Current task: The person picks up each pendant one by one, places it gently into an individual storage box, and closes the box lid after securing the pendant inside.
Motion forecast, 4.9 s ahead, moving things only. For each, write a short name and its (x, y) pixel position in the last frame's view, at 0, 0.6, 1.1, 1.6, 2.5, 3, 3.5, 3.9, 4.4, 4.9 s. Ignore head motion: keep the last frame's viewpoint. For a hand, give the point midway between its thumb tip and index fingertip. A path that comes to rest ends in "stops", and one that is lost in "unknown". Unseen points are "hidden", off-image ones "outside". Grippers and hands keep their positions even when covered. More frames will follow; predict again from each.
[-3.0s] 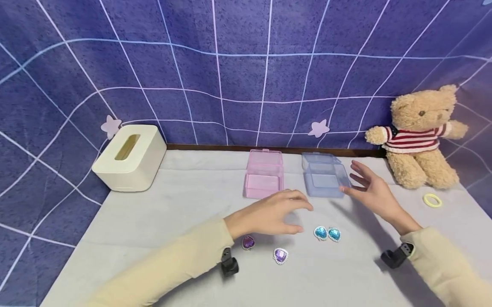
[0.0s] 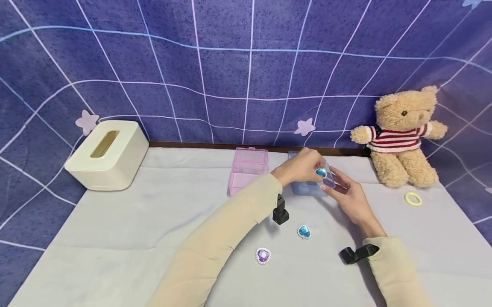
blue heart pendant: (321, 172) (318, 180) (319, 182) (319, 184) (316, 187) stops
blue heart pendant: (304, 231) (304, 231) (304, 231) (304, 231) (304, 231) (304, 231) (303, 232) (305, 233) (309, 232) (313, 196)
left hand: (314, 177) (311, 181) (312, 184) (312, 184) (321, 200) (307, 231) (301, 238) (299, 240) (305, 238) (311, 200)

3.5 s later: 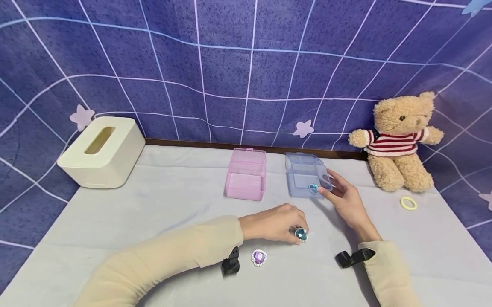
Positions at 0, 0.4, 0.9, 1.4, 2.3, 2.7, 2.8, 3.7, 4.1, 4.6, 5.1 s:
blue heart pendant: (301, 234) (302, 235) (306, 234) (311, 197) (307, 179) (304, 181) (304, 181) (299, 185) stops
left hand: (298, 240) (297, 242) (302, 240) (309, 202) (302, 183) (299, 184) (298, 184) (301, 183) (300, 172) (268, 199) (258, 260)
right hand: (318, 179) (318, 179) (319, 180) (319, 179) (318, 179) (319, 180) (319, 179) (318, 180) (319, 180) (306, 173) (256, 181)

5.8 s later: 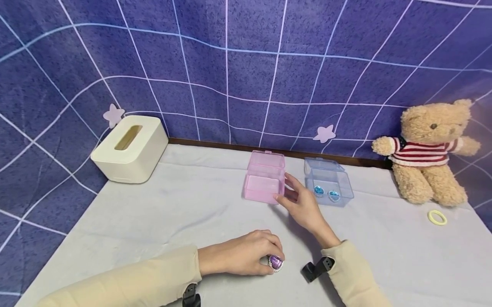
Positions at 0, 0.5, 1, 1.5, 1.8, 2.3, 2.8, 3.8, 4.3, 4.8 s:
purple heart pendant: (275, 263) (276, 263) (274, 243) (275, 183) (272, 180) (274, 182) (274, 186) stops
left hand: (273, 268) (273, 268) (273, 249) (273, 188) (269, 185) (271, 187) (270, 191) (269, 186) (260, 196) (241, 248)

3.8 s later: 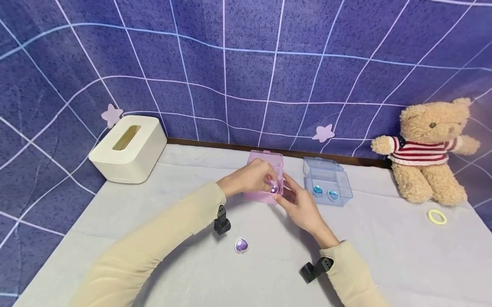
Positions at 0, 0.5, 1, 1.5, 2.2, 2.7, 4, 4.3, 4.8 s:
purple heart pendant: (241, 245) (241, 245) (241, 245) (242, 247) (249, 215) (257, 183) (258, 184) (253, 189) (252, 191)
left hand: (267, 186) (259, 196) (240, 248) (240, 253) (247, 221) (253, 187) (250, 187) (253, 188) (259, 165)

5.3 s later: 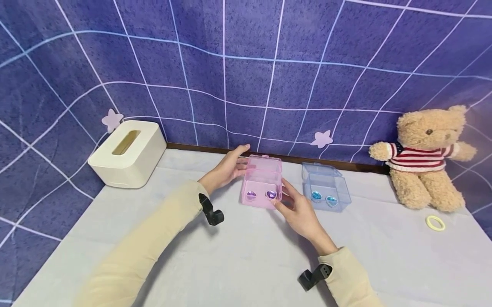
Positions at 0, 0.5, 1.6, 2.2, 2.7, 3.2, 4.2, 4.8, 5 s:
left hand: (244, 148) (246, 140) (245, 164) (242, 185) (243, 185) (243, 185) (300, 151) (299, 165) (299, 167)
right hand: (272, 190) (271, 190) (271, 190) (275, 185) (273, 186) (273, 186) (327, 178) (341, 189) (339, 191)

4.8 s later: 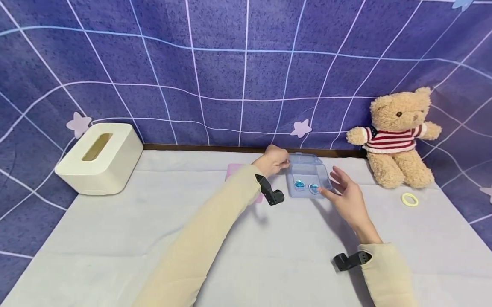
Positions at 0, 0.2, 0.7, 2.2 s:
left hand: (281, 156) (282, 159) (287, 155) (294, 155)

